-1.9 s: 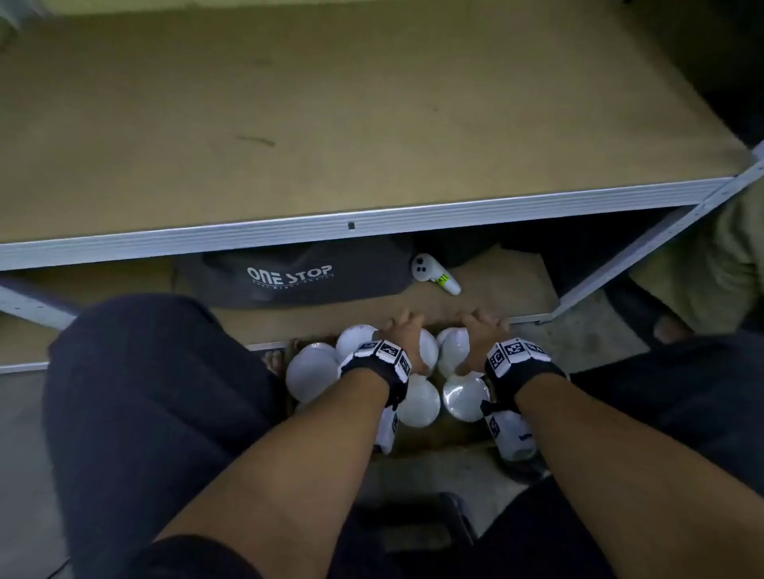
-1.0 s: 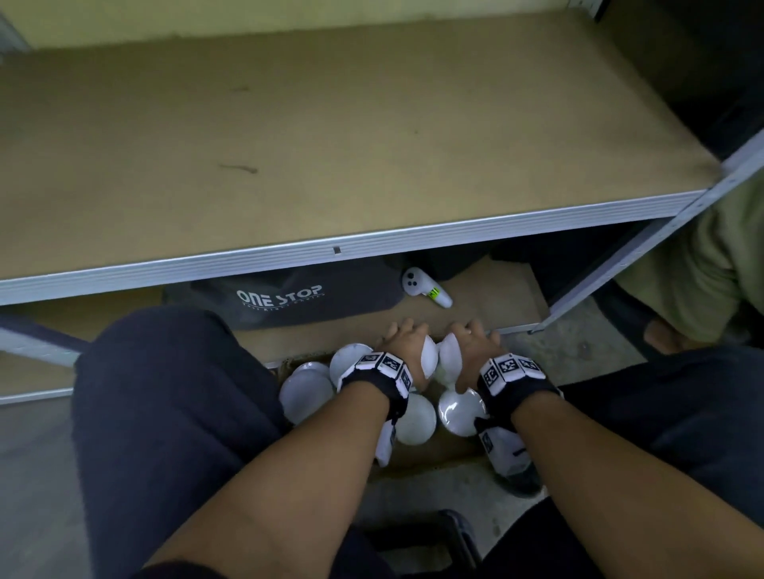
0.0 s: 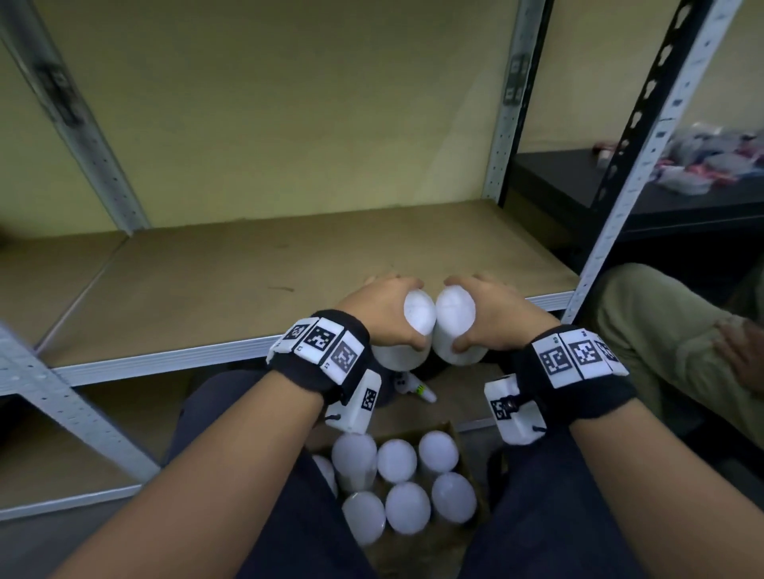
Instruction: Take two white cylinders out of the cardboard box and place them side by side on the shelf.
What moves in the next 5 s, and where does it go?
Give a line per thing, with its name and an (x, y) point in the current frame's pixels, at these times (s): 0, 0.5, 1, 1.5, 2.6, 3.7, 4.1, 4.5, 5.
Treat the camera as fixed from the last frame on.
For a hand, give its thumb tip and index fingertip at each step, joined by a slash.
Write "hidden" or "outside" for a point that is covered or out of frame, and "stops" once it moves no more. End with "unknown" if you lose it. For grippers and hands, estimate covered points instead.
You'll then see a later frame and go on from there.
white cylinder: (406, 327) (389, 287) (386, 288) (389, 285) (397, 247) (401, 202) (398, 199) (391, 206) (391, 206)
white cylinder: (456, 324) (436, 282) (430, 285) (429, 280) (429, 245) (422, 202) (420, 198) (429, 202) (429, 202)
left hand: (423, 345)/(420, 285) (405, 289)/(397, 247) (402, 285)/(395, 254) (396, 281)/(389, 267) (388, 233)/(397, 229) (394, 187)/(397, 188) (399, 191)/(392, 176) (365, 232)/(362, 210) (310, 347)/(308, 321)
right hand: (453, 350)/(447, 283) (424, 295)/(427, 244) (421, 286)/(422, 250) (432, 278)/(426, 261) (436, 236)/(427, 229) (429, 190)/(422, 185) (424, 194)/(422, 178) (405, 229)/(404, 211) (345, 332)/(344, 315)

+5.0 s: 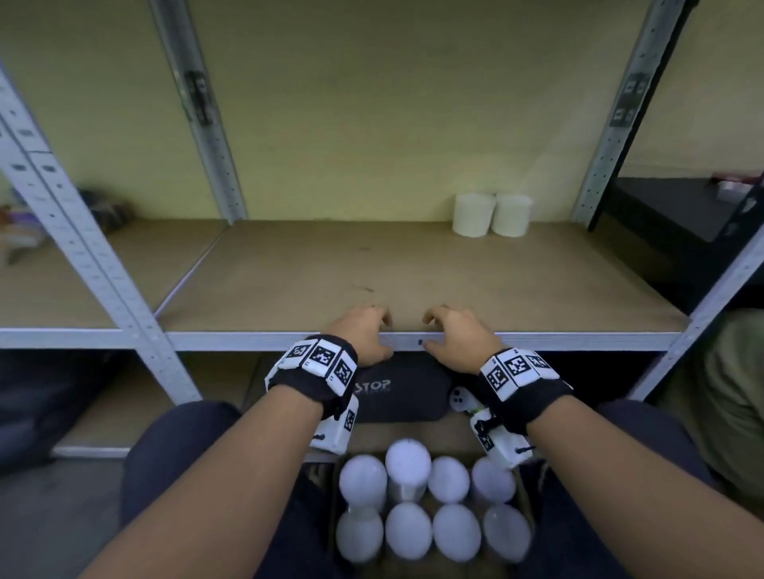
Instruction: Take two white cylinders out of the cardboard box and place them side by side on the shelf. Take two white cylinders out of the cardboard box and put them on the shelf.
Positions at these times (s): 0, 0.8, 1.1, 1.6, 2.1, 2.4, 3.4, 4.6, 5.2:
white cylinder: (363, 480) (371, 483) (372, 488) (381, 460) (393, 399) (399, 345) (403, 292) (402, 244) (405, 222)
white cylinder: (408, 466) (402, 468) (400, 473) (409, 453) (433, 399) (451, 346) (447, 290) (437, 239) (437, 219)
left hand: (391, 351)/(390, 324) (379, 504)/(375, 455) (382, 513)/(375, 460) (387, 482)/(385, 434) (407, 426)/(402, 366) (421, 367)/(413, 302) (417, 296)/(411, 276) (399, 228)/(406, 224) (403, 207)/(408, 203)
right hand: (426, 341)/(425, 324) (403, 484)/(399, 439) (400, 494)/(388, 448) (411, 476)/(403, 435) (430, 426)/(423, 368) (445, 371)/(438, 309) (445, 296)/(448, 277) (445, 233)/(439, 227) (447, 210)/(440, 207)

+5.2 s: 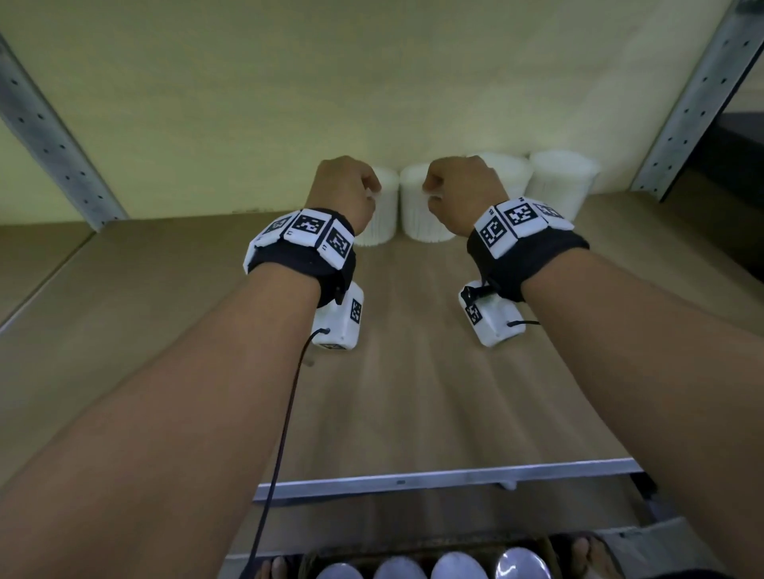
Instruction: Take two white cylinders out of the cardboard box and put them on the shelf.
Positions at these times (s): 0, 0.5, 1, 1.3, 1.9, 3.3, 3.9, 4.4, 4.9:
white cylinder: (425, 203) (429, 196) (438, 194) stops
white cylinder: outside outside outside outside outside outside outside (497, 495) (375, 386)
white cylinder: outside outside outside outside outside outside outside (593, 520) (476, 395)
left hand: (365, 190)/(374, 182) (371, 185)/(381, 176) (408, 249)/(404, 211) (461, 359)/(452, 310) outside/(553, 564) outside outside outside/(560, 529) (429, 494)/(381, 352)
right hand: (442, 191)/(429, 185) (449, 185)/(434, 177) (481, 248)/(475, 216) (539, 367)/(527, 323) outside/(605, 558) outside outside outside/(624, 535) (457, 516)/(465, 406)

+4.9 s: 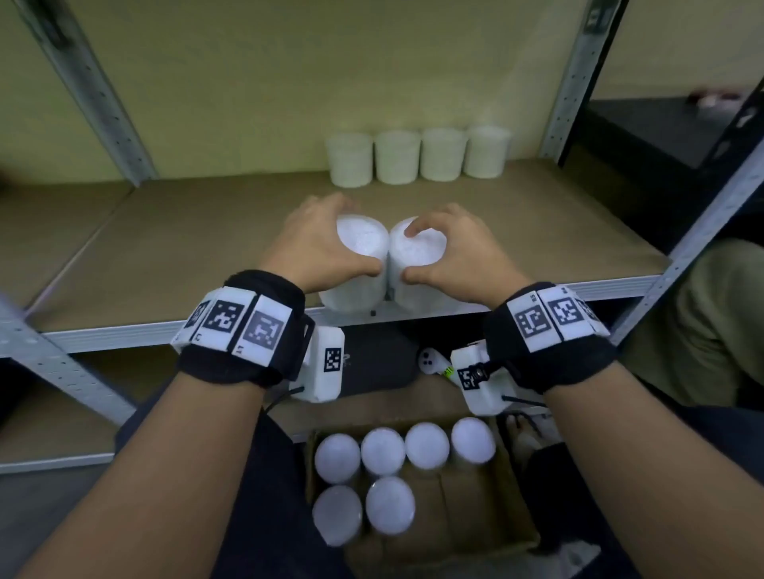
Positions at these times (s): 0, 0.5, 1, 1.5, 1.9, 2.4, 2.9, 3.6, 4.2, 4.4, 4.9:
white cylinder: (356, 263) (332, 259) (333, 258) (314, 241) (284, 217) (260, 190) (263, 171) (271, 162) (264, 164) stops
white cylinder: (417, 261) (388, 251) (388, 250) (367, 232) (332, 208) (302, 179) (301, 164) (307, 158) stops
left hand: (382, 264)/(358, 209) (353, 260)/(334, 227) (325, 252)/(335, 237) (305, 234)/(314, 220) (273, 207)/(282, 196) (249, 175)/(257, 169) (252, 156)/(261, 152) (269, 158)/(266, 133) (312, 210)/(310, 188) (331, 251)/(326, 228) (341, 363)/(340, 361)
right hand: (396, 277)/(402, 237) (367, 261)/(376, 226) (401, 247)/(387, 233) (375, 227)/(365, 217) (338, 201)/(330, 193) (306, 169)/(298, 165) (305, 151)/(297, 150) (317, 154)/(313, 141) (372, 216)/(365, 197) (387, 255)/(381, 233) (384, 369)/(381, 361)

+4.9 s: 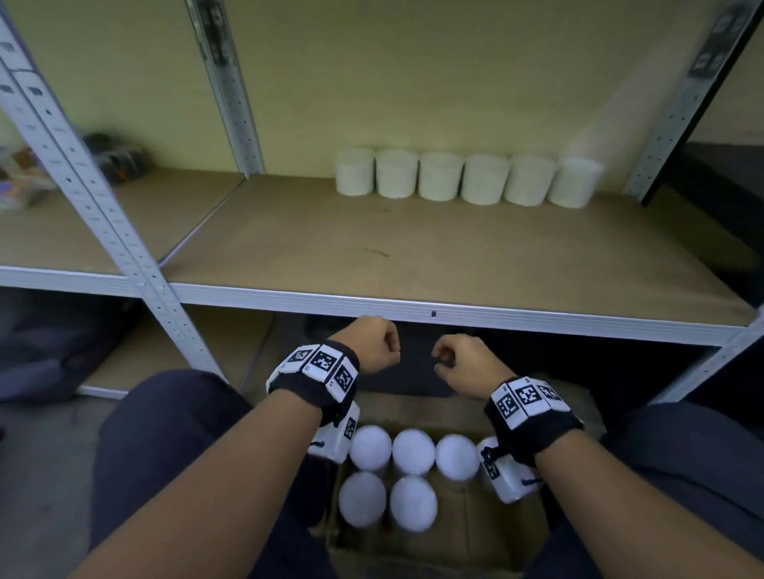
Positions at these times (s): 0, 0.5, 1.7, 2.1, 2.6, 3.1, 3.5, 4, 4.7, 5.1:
white cylinder: (362, 499) (362, 499) (371, 498) (381, 479) (415, 401) (457, 308) (455, 267) (454, 264) (478, 251) (515, 236)
white cylinder: (413, 503) (413, 503) (405, 508) (412, 485) (455, 407) (520, 315) (509, 275) (508, 269) (531, 257) (564, 242)
left hand: (398, 353)/(397, 352) (371, 436)/(372, 425) (373, 521)/(380, 488) (391, 499)/(390, 449) (426, 427)/(425, 376) (485, 320)/(470, 264) (478, 269)/(465, 237) (470, 258)/(459, 234) (480, 238)/(482, 243) (520, 219)/(520, 226)
right hand: (435, 368)/(433, 361) (412, 442)/(415, 431) (390, 507)/(395, 481) (411, 498)/(404, 461) (447, 436)/(443, 384) (500, 330)/(506, 280) (493, 279)/(504, 250) (498, 272)/(508, 248) (538, 254)/(533, 248) (573, 236)/(569, 230)

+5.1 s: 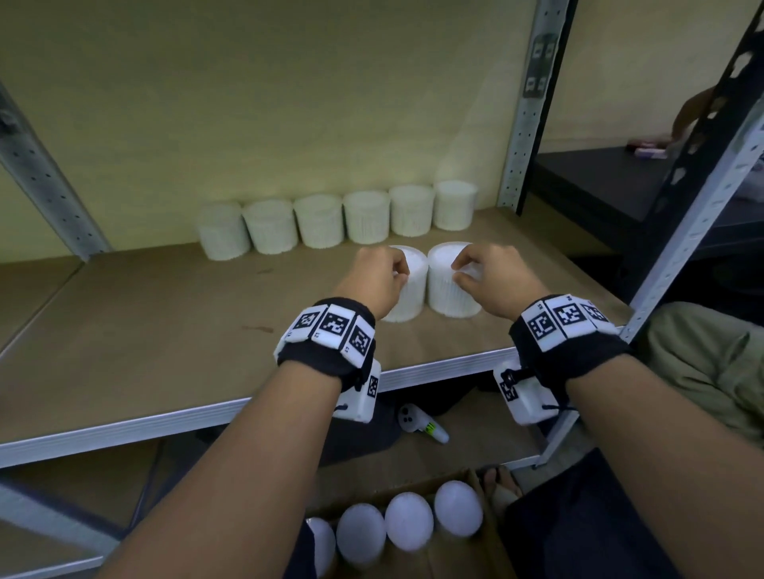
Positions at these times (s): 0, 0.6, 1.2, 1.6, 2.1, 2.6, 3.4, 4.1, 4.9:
white cylinder: (402, 283) (429, 248) (433, 233) stops
white cylinder: (452, 279) (472, 245) (470, 227) (471, 225) (476, 228) stops
white cylinder: (408, 522) (408, 522) (408, 522) (408, 522) (408, 522) (408, 522) (412, 521) (415, 529) (411, 464)
white cylinder: (458, 509) (458, 509) (458, 509) (458, 509) (458, 509) (458, 509) (457, 506) (455, 515) (454, 459)
left hand: (402, 268)/(404, 273) (430, 233)/(432, 236) (428, 219)/(434, 221) (435, 218)/(435, 214) (451, 279)/(441, 255) (473, 417)/(465, 395) (420, 527)/(418, 491) (412, 540)/(419, 499) (418, 506)/(414, 439)
right hand: (458, 273)/(454, 267) (476, 233)/(475, 231) (475, 212)/(474, 216) (474, 217)/(475, 205) (500, 282)/(495, 263) (498, 396)/(497, 383) (459, 505)/(457, 480) (459, 540)/(444, 489) (450, 496)/(441, 437)

